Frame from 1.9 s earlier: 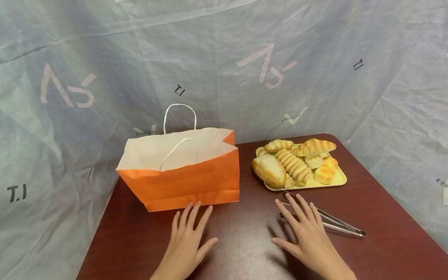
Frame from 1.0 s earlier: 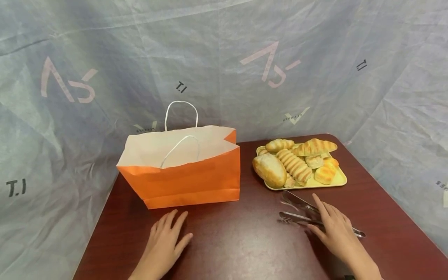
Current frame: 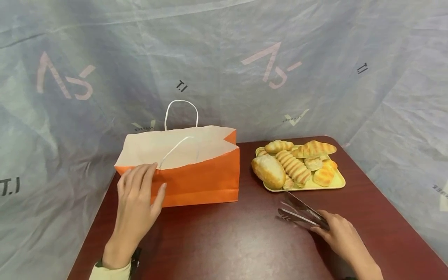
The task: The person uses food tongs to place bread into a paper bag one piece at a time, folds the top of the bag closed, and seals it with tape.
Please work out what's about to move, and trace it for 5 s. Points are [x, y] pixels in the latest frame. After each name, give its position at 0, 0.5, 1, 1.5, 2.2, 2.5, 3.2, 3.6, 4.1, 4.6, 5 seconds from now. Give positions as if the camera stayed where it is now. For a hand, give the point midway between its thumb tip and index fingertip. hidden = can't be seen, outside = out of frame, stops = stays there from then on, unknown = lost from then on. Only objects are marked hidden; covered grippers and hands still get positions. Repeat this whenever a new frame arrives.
metal food tongs: [309, 215] [306, 195] [294, 188] [287, 184] [290, 183] [298, 183] [314, 179] [315, 173] [310, 164] [280, 150] [258, 144]
large oval bread loaf: [268, 171] [268, 171] [268, 171] [265, 170] [263, 171] [268, 170] [280, 158] [280, 153] [276, 142] [264, 133] [245, 125]
left hand: [161, 175] [165, 178] [164, 178] [165, 178] [165, 178] [165, 178] [168, 177] [169, 178] stops
right hand: [315, 221] [315, 203] [306, 196] [302, 200] [302, 199] [310, 200] [320, 199] [323, 196] [323, 192] [316, 185] [306, 173]

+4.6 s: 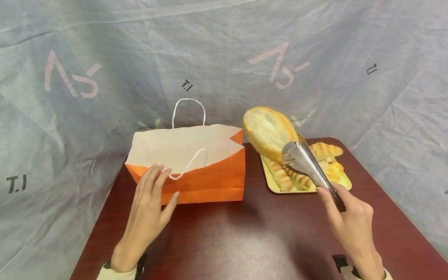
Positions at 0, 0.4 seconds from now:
metal food tongs: [313, 169] [301, 157]
large oval bread loaf: [270, 135] [252, 126]
right hand: [323, 188] [313, 176]

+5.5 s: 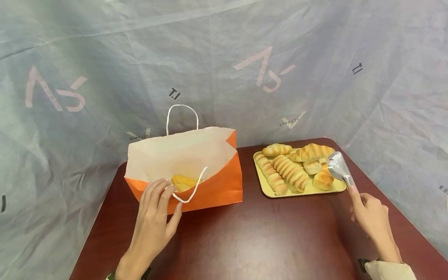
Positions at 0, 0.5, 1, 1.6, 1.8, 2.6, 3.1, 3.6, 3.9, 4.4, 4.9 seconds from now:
metal food tongs: [344, 173] [346, 173] [346, 169] [338, 163] [336, 161] [333, 161] [338, 159] [341, 157] [340, 154] [331, 150] [325, 148]
large striped croissant: [312, 152] [312, 152] [312, 152] [312, 152] [312, 152] [308, 150] [311, 148] [315, 144] [311, 139] [298, 132] [288, 130]
right hand: [353, 197] [355, 196] [353, 192] [347, 184] [344, 182] [342, 180] [346, 179] [348, 179] [346, 177] [339, 177] [331, 175]

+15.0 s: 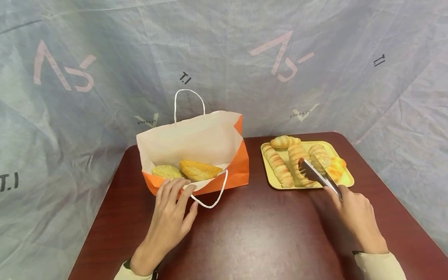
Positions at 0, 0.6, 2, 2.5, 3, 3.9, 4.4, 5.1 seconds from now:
metal food tongs: [321, 176] [321, 173] [311, 168] [302, 161] [296, 157] [285, 148] [272, 143] [248, 136]
long ridged bread roll: [300, 163] [299, 160] [287, 147] [277, 141] [270, 136] [257, 127] [242, 124] [214, 119]
right hand: [335, 195] [333, 189] [320, 184] [309, 177] [305, 175] [294, 166] [281, 162] [260, 153]

